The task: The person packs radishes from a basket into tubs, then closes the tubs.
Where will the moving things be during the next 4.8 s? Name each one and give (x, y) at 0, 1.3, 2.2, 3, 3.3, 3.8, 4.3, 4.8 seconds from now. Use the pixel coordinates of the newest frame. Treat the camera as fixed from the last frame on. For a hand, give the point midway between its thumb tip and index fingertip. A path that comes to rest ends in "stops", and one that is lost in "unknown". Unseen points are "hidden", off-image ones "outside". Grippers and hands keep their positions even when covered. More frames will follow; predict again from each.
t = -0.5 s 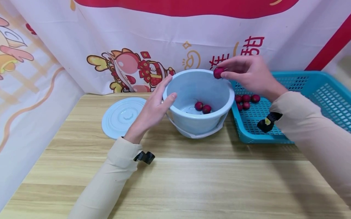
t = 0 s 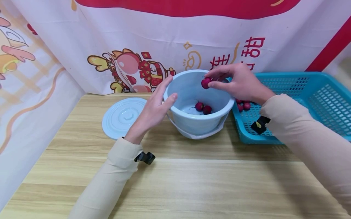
small red radish: (257, 99) (257, 99) (257, 99) (257, 99) (258, 99) (258, 100) (255, 89) (248, 79)
right hand: (204, 82) (205, 85) (241, 78) (255, 95) (255, 97) (254, 98) (251, 88) (247, 75)

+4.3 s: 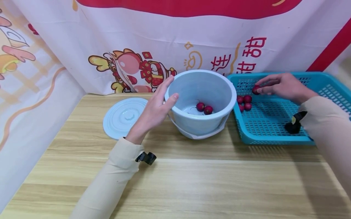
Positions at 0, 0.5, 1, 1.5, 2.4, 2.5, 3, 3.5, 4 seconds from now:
small red radish: (257, 89) (250, 79) (233, 71) (213, 74) (198, 90) (198, 91) hidden hidden hidden
right hand: (252, 88) (248, 75) (233, 68) (212, 71) (195, 88) (195, 89) (197, 91) (200, 83) (228, 72)

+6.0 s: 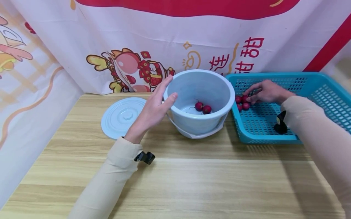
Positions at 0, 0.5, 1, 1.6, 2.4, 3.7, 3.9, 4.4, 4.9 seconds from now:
small red radish: (245, 99) (244, 91) (242, 80) (232, 69) (201, 79) hidden hidden hidden hidden
right hand: (242, 96) (241, 88) (239, 76) (231, 66) (200, 77) (194, 95) (195, 93) (214, 77) (235, 89)

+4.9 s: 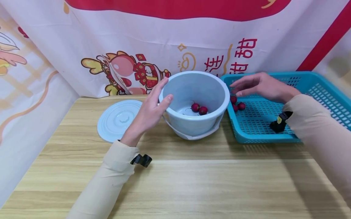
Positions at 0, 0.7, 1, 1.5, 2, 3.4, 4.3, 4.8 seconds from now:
small red radish: (241, 106) (241, 106) (241, 106) (241, 106) (241, 106) (220, 71) (197, 85) (197, 88)
right hand: (230, 90) (239, 99) (239, 101) (237, 103) (236, 102) (218, 68) (194, 83) (194, 86)

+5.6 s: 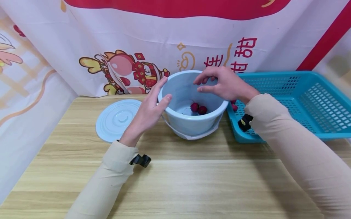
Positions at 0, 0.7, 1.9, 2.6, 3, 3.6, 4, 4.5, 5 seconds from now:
small red radish: (233, 102) (233, 102) (233, 102) (233, 99) (233, 99) (233, 92) (234, 82) (227, 72) (211, 68)
right hand: (193, 87) (205, 73) (232, 91) (229, 97) (227, 98) (230, 90) (232, 79) (226, 69) (212, 66)

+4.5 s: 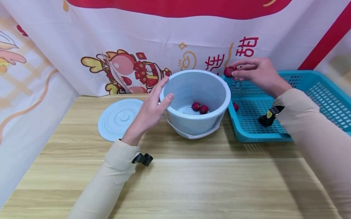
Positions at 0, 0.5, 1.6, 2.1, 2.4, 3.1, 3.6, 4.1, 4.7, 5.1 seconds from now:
small red radish: (229, 72) (214, 68) (192, 88) (193, 90) (193, 90) hidden hidden hidden hidden hidden
right hand: (227, 69) (214, 65) (191, 87) (192, 88) (191, 89) (195, 84) (223, 70) (234, 88) (232, 101) (229, 104)

